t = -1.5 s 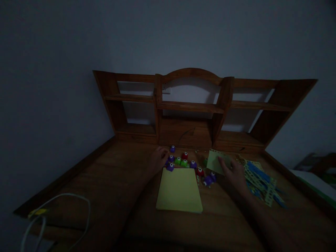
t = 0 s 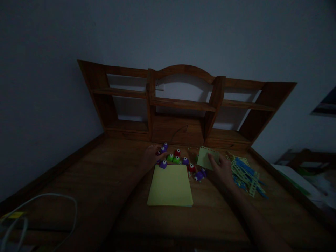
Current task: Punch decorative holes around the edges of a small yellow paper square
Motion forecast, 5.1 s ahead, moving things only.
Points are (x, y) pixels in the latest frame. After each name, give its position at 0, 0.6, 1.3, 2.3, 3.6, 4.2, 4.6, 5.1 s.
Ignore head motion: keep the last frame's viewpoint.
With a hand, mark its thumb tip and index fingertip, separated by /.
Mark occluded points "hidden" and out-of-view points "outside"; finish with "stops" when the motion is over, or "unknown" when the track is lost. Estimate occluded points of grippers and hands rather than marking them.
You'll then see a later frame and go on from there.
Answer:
small yellow paper square: (208, 158) (208, 158) (189, 159) (185, 164) (183, 167) stops
purple craft punch: (163, 150) (159, 147) (162, 148) (171, 155) stops
left hand: (165, 154)/(163, 149) (164, 145)/(166, 147) (162, 142)/(168, 148) (174, 159)/(174, 152) (175, 164)/(175, 155) stops
right hand: (210, 155)/(210, 159) (211, 155)/(211, 159) (191, 156)/(190, 159) (188, 161)/(188, 166) (185, 163)/(185, 167) stops

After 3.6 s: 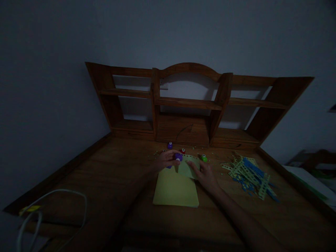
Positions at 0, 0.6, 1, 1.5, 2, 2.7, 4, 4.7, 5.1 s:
purple craft punch: (178, 157) (178, 158) (178, 157) (178, 157) (178, 157) (173, 150) (177, 155) (179, 159) (179, 159)
left hand: (180, 164)/(180, 155) (181, 164)/(181, 155) (181, 163)/(181, 155) (180, 162)/(181, 155) (183, 162)/(181, 156) (175, 150)/(175, 147) (180, 157)/(181, 152) (182, 162)/(182, 157) (182, 164)/(182, 157)

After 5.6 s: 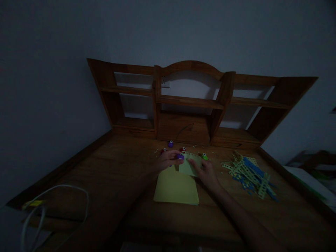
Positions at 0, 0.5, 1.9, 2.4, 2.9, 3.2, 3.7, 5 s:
small yellow paper square: (190, 165) (190, 164) (194, 160) (194, 161) (198, 158) (209, 152) stops
purple craft punch: (180, 157) (180, 157) (155, 145) (155, 149) hidden hidden hidden hidden
left hand: (184, 162)/(182, 156) (185, 163)/(183, 156) (153, 139)/(157, 147) (163, 149)/(158, 152) (162, 143)/(163, 145) (169, 152)/(165, 151) (170, 156)/(166, 151) (171, 149)/(168, 153)
right hand: (191, 161)/(191, 165) (190, 162)/(191, 168) (195, 158)/(193, 161) (195, 158)/(193, 162) (199, 155)/(197, 160) (211, 153)/(205, 157) (206, 153)/(208, 151) (209, 153)/(209, 153)

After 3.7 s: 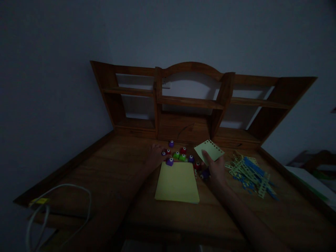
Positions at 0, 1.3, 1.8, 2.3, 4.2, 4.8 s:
small yellow paper square: (209, 152) (209, 151) (195, 156) hidden (196, 158) (237, 152)
purple craft punch: (170, 162) (170, 162) (171, 161) (171, 163) (174, 155) (174, 155)
left hand: (171, 156)/(167, 151) (172, 149)/(169, 153) (180, 166)/(178, 158) (178, 168)/(178, 159) (159, 147)/(164, 146) (161, 147)/(165, 148)
right hand: (206, 153)/(208, 150) (210, 153)/(209, 152) (197, 157)/(194, 158) unknown

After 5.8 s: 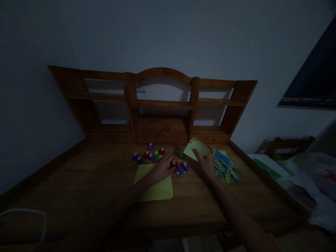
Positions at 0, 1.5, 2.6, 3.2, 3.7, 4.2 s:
small yellow paper square: (197, 150) (181, 151) (177, 158) stops
red craft punch: (173, 164) (157, 155) (148, 145) (152, 148) (149, 149) (149, 149)
left hand: (175, 167)/(179, 159) (161, 156)/(163, 153) (145, 144)/(151, 144) (154, 149)/(155, 145) (153, 149)/(152, 146) (150, 146)/(153, 146)
right hand: (196, 151)/(195, 155) (180, 153)/(180, 159) (177, 161)/(177, 163) (176, 161)/(177, 164) (179, 163)/(177, 159) (176, 159)/(177, 163)

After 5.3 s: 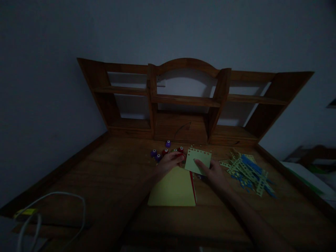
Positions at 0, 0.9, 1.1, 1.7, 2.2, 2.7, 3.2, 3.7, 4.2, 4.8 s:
red craft punch: (180, 157) (181, 157) (181, 158) (181, 159) (182, 160) (183, 163) stops
left hand: (184, 157)/(185, 157) (185, 162)/(185, 155) (186, 165)/(185, 155) (187, 165)/(187, 157) (186, 166)/(187, 159) (189, 169)/(189, 162) stops
right hand: (198, 161)/(196, 163) (198, 162)/(197, 166) (198, 162)/(197, 167) (198, 162)/(198, 167) (197, 163)/(199, 170) stops

